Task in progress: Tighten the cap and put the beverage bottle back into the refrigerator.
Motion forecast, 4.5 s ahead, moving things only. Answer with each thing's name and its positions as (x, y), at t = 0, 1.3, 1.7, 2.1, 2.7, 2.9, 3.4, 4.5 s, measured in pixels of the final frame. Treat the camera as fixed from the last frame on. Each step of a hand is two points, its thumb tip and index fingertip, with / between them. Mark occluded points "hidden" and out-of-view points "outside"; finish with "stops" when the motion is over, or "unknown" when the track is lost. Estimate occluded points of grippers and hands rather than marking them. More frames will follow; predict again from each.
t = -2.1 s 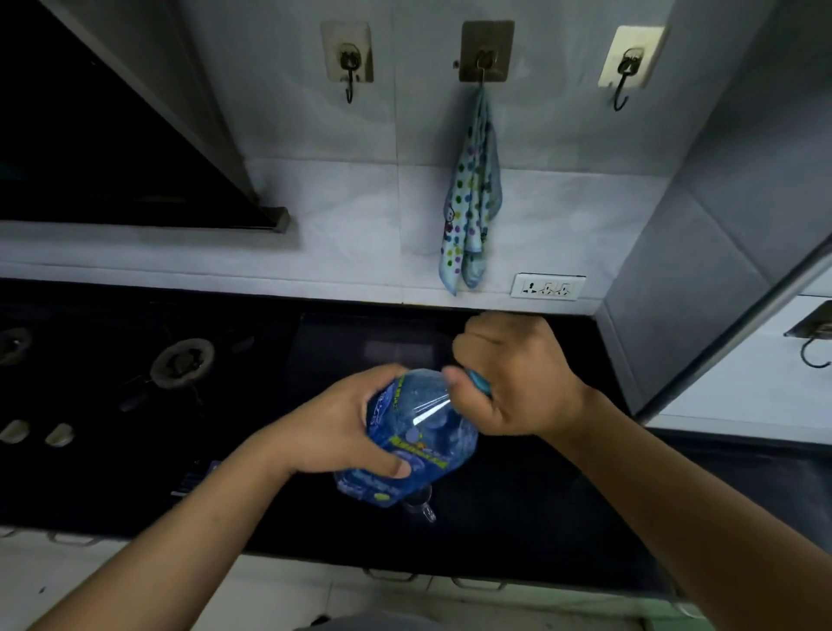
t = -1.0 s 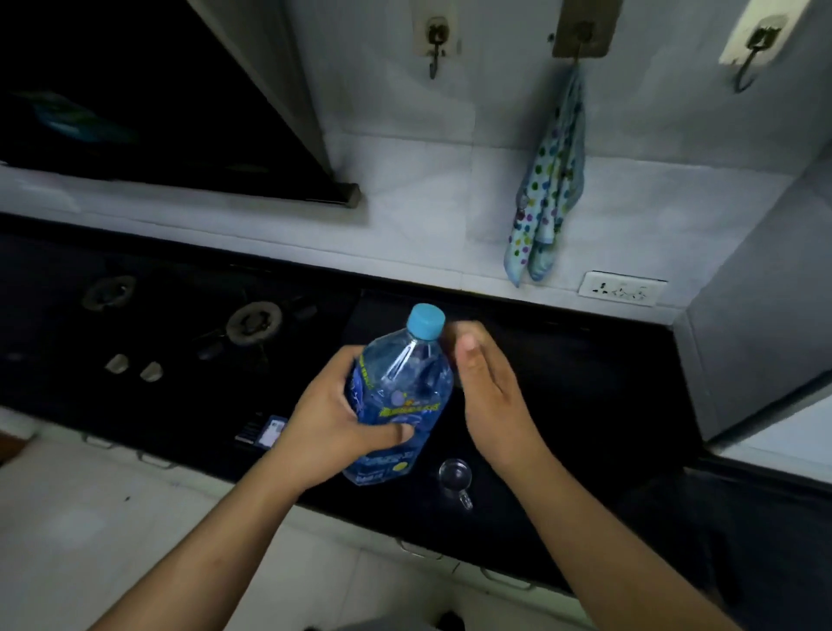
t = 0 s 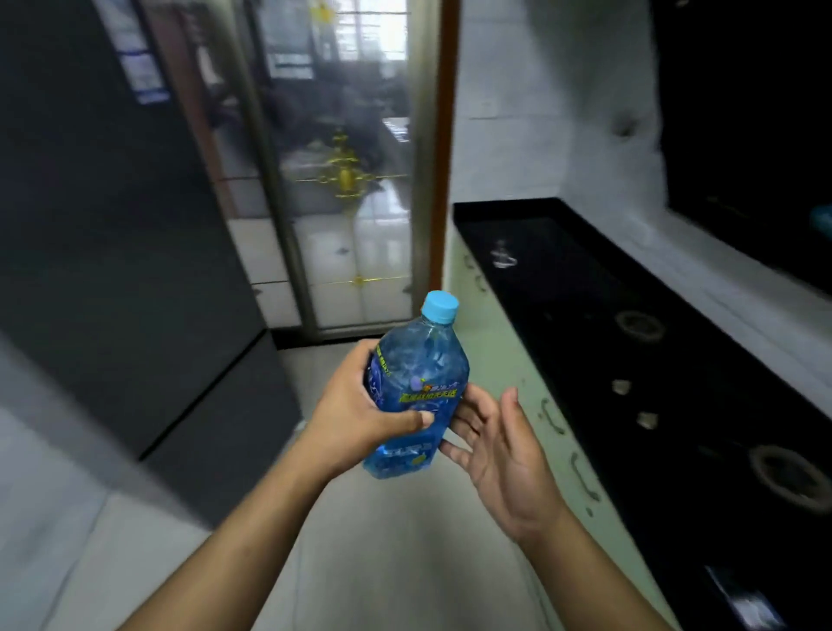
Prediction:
blue plastic beverage bottle: (415, 390) outside outside outside outside outside outside (93, 151)
light blue bottle cap: (439, 307) outside outside outside outside outside outside (50, 64)
dark gray refrigerator door: (117, 208) (117, 208) (117, 208) (94, 166) (117, 192) (141, 200) (239, 210) (331, 170)
left hand: (426, 422)/(404, 356) outside outside outside outside outside outside (115, 157)/(85, 138)
right hand: (487, 387)/(438, 383) outside outside outside outside outside (35, 180)/(55, 172) (178, 109)/(191, 102)

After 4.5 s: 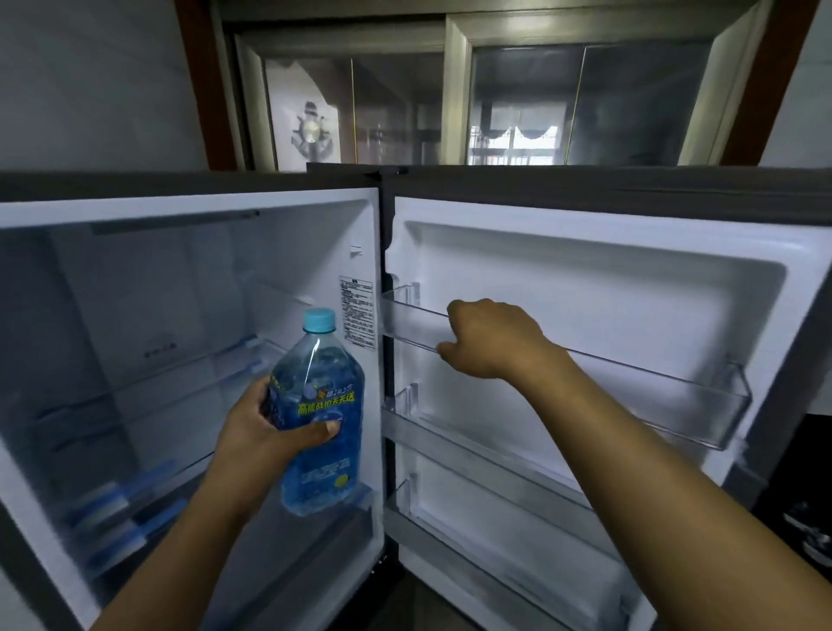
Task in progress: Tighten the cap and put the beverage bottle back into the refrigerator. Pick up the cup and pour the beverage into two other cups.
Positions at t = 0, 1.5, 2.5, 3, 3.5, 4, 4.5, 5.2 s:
blue plastic beverage bottle: (318, 419) (263, 327) (266, 344) (266, 344) hidden hidden hidden hidden
light blue bottle cap: (318, 320) (255, 279) (256, 291) (256, 291) hidden hidden hidden hidden
dark gray refrigerator door: (578, 390) (545, 353) (584, 428) (527, 476) (13, 524) (33, 433) outside (47, 589)
left hand: (347, 434)/(308, 380) (281, 338)/(250, 320) (571, 415)/(513, 392) (352, 448)/(362, 371) outside outside outside outside
right hand: (442, 342)/(462, 334) (455, 338)/(471, 328) (632, 393)/(643, 349) (495, 520)/(494, 419) outside outside outside outside

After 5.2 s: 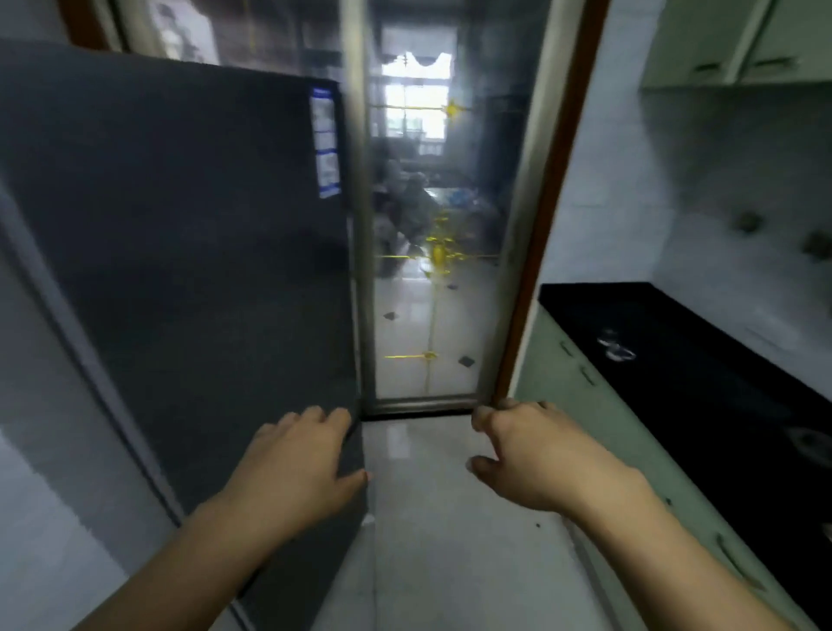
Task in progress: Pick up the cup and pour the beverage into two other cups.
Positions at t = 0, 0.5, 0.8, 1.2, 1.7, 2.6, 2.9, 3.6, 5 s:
small glass cup with handle: hidden hidden hidden hidden hidden hidden hidden outside (713, 405)
left hand: (381, 463)/(352, 425) outside/(809, 582) outside outside outside outside outside outside (694, 380)/(711, 405)
right hand: (462, 453)/(471, 419) outside outside outside unknown

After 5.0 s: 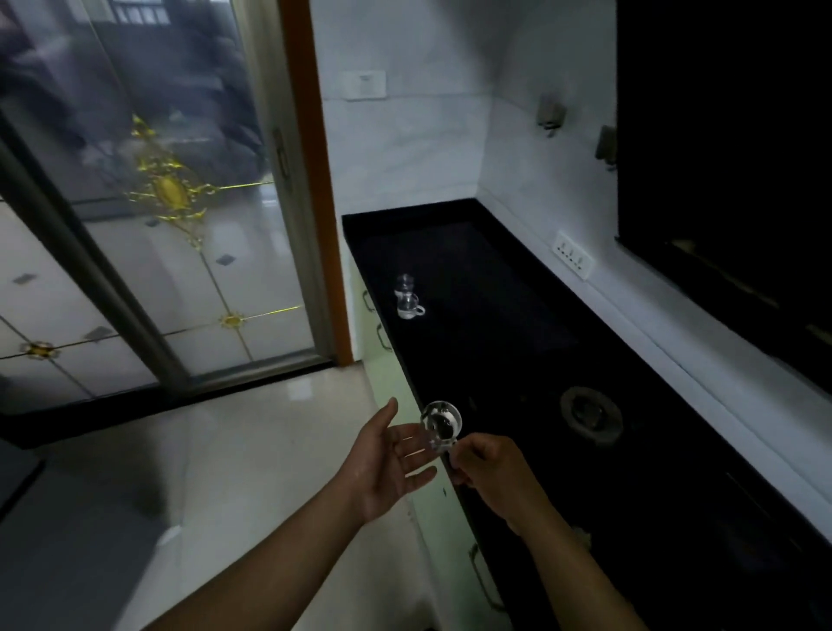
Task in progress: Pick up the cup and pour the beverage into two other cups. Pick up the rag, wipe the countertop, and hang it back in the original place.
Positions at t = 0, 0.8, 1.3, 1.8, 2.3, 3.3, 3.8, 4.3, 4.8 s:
small glass cup with handle: (441, 423) (408, 319) (414, 325) (417, 326) (416, 325) (415, 323) (415, 323) hidden hidden
left hand: (399, 404)/(429, 432) (379, 291)/(397, 316) (389, 295)/(407, 321) (404, 295)/(412, 314) (408, 297)/(412, 305) (423, 339)/(435, 319) (492, 528)/(526, 492) outside outside
right hand: (455, 452)/(453, 469) (409, 328)/(403, 329) (414, 329)/(409, 330) (417, 326)/(413, 333) (414, 323)/(414, 328) (448, 364)/(471, 365) (524, 583)/(568, 592) outside unknown

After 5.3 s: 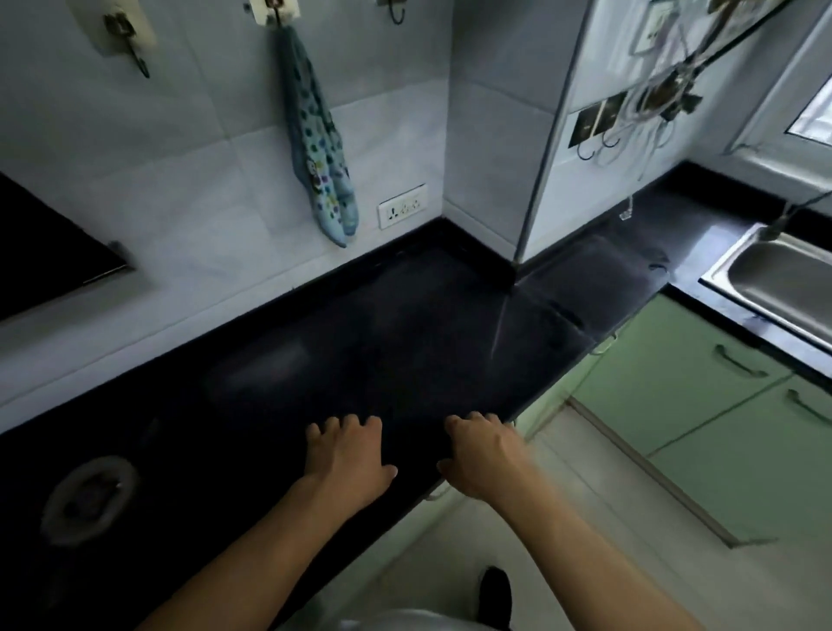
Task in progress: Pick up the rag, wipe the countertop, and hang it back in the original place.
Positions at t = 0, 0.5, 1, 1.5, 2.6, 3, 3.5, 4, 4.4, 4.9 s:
light blue polka-dot rag: (320, 146) (320, 146) (320, 146) (315, 147) (402, 316) (399, 337) (424, 390) (421, 402) (420, 408) (372, 422)
left hand: (400, 463)/(375, 424) (389, 409)/(354, 394) (385, 365)/(357, 359) (392, 331)/(355, 335) (388, 256)/(381, 251) (362, 338)/(364, 341) (438, 446)/(417, 433) (348, 470)/(318, 494) (333, 479)/(295, 493) (318, 481)/(289, 495)
right hand: (438, 457)/(451, 429) (410, 397)/(413, 376) (413, 340)/(417, 330) (319, 130)/(327, 124) (379, 253)/(364, 248) (422, 298)/(443, 291) (488, 385)/(488, 381) (452, 416)/(434, 394) (436, 438)/(402, 414) (369, 496)/(330, 489)

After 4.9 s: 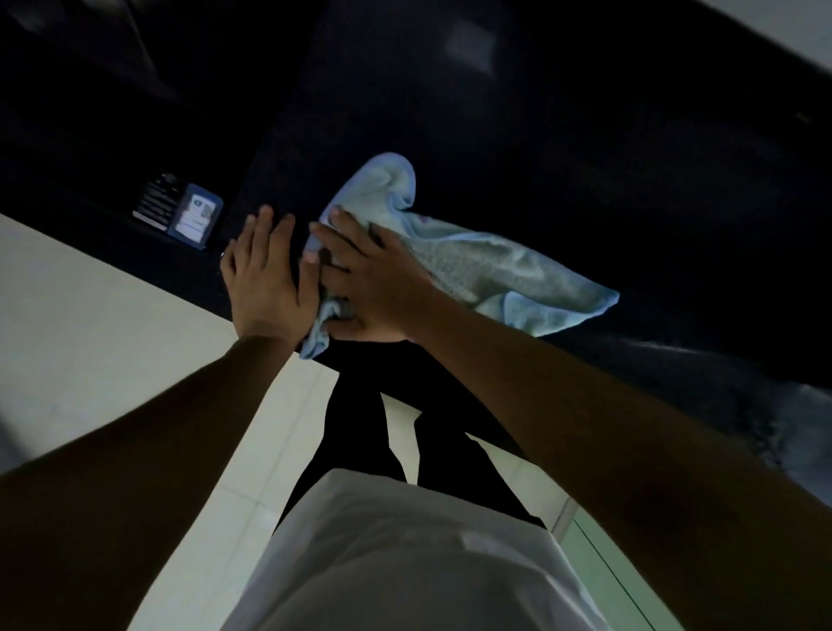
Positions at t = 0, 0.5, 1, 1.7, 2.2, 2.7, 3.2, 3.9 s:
light blue polka-dot rag: (435, 260) (716, 222) (576, 365) (604, 238) (477, 207) (593, 313) (595, 349) hidden
left hand: (306, 249)/(281, 218) (313, 253)/(282, 218) (313, 256)/(283, 217) (314, 261)/(284, 218) (313, 262)/(284, 218) (329, 264)/(296, 224) (653, 213)/(664, 211) unknown
right hand: (331, 320)/(318, 263) (676, 178)/(718, 161) (493, 345)/(536, 320) (564, 286)/(601, 262) (460, 228)/(460, 190) (596, 380)/(590, 386) (693, 243)/(717, 251) unknown

